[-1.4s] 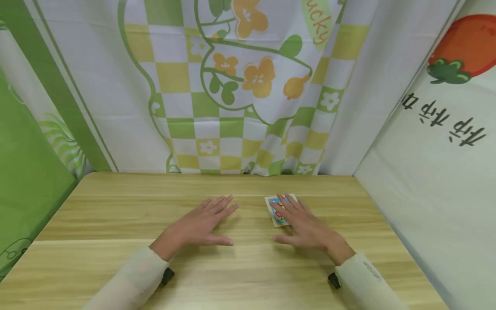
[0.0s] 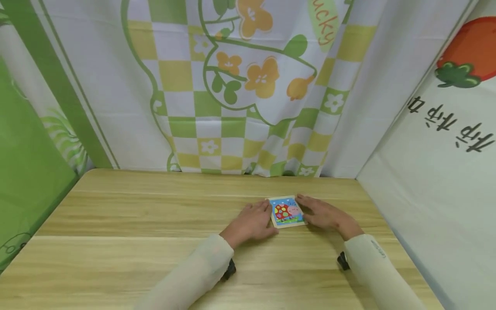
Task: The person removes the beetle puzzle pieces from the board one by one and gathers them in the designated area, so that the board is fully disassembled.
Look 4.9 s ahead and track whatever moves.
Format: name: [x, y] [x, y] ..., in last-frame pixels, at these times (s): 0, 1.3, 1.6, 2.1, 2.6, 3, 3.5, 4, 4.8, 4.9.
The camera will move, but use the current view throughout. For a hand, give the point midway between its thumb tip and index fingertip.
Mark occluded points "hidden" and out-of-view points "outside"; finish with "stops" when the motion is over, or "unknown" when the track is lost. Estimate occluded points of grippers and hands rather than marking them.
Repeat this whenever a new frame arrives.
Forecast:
wooden beetle puzzle board: [287, 212] [263, 221] [254, 227] [242, 233] [234, 237] stops
blue sky corner puzzle piece: [292, 202] [273, 212] [264, 217] [253, 222] [245, 226] stops
blue and red edge puzzle piece: [284, 203] [263, 212] [254, 217] [242, 222] [235, 226] stops
blue corner puzzle piece with yellow tab: [276, 204] [253, 211] [244, 216] [232, 222] [225, 225] [225, 226] hidden hidden hidden hidden
pink beetle face puzzle piece: [295, 210] [273, 221] [264, 226] [252, 233] [245, 237] stops
left hand: [277, 216] [252, 222] [242, 229] [230, 235] [221, 238] [221, 239] [233, 239] [240, 241] stops
right hand: [302, 205] [282, 218] [273, 224] [262, 230] [255, 233] [254, 233] [251, 227] stops

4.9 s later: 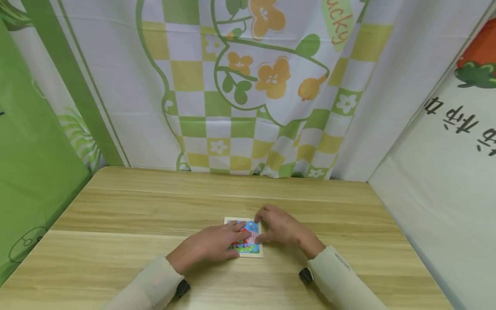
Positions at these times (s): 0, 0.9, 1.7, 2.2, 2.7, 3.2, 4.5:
blue sky corner puzzle piece: [253, 226] [253, 226] [252, 225] [252, 224] [254, 222] [278, 216] [307, 214]
right hand: [259, 230] [258, 228] [258, 225] [259, 218] [262, 216] [285, 208] [312, 208]

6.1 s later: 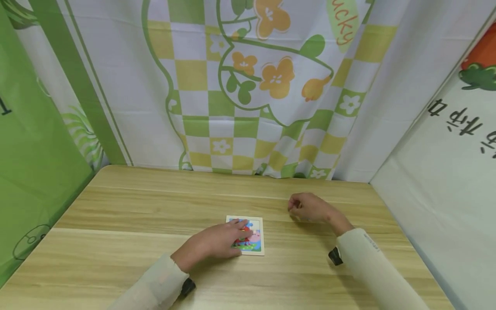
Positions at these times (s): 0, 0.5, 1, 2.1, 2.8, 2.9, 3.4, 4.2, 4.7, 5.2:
blue and red edge puzzle piece: hidden hidden [245, 223] [245, 223] [245, 223] [245, 223] [245, 223] [245, 222] [254, 219] [276, 214]
right hand: [293, 210] [263, 224] [258, 229] [258, 229] [259, 229] [258, 229] [258, 229] [254, 216] [264, 214] [285, 208]

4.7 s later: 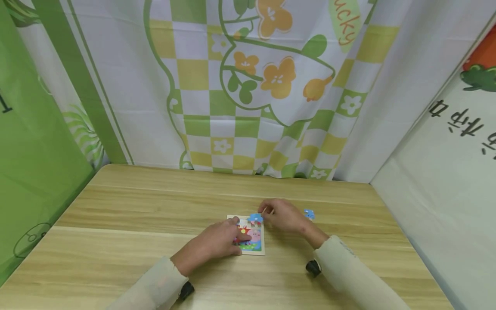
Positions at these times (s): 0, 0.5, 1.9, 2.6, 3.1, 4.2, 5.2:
blue and red edge puzzle piece: [255, 219] [277, 214] [289, 212] stops
right hand: [265, 214] [285, 208] [296, 208] [288, 208] [263, 219] [247, 227] [244, 225]

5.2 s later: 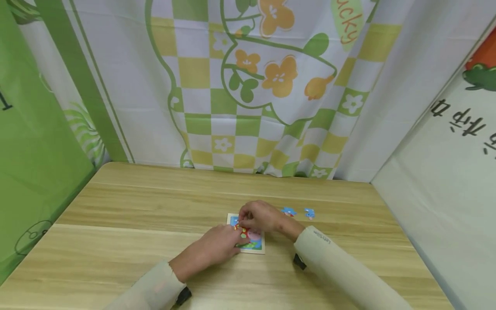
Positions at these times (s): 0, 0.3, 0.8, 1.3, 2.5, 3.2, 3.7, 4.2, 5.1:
blue corner puzzle piece with yellow tab: [235, 221] [236, 221] [242, 214] [263, 207] stops
right hand: [244, 223] [244, 223] [252, 215] [271, 208] [276, 210] [270, 212] [262, 227] [263, 232] [261, 235]

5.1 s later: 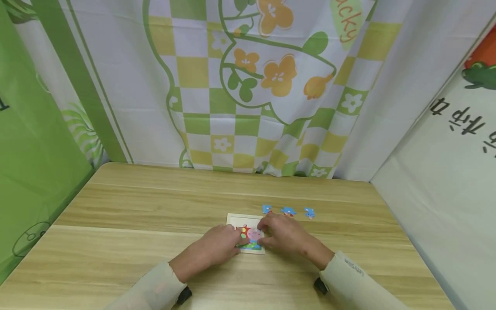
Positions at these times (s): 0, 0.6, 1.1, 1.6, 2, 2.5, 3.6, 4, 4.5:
pink beetle face puzzle piece: [255, 233] [255, 233] [255, 233] [255, 233] [255, 233] [256, 233] [255, 233] [259, 227] [279, 226]
right hand: [261, 235] [262, 234] [263, 228] [264, 227] [263, 227] [264, 226] [264, 224] [268, 221] [288, 220]

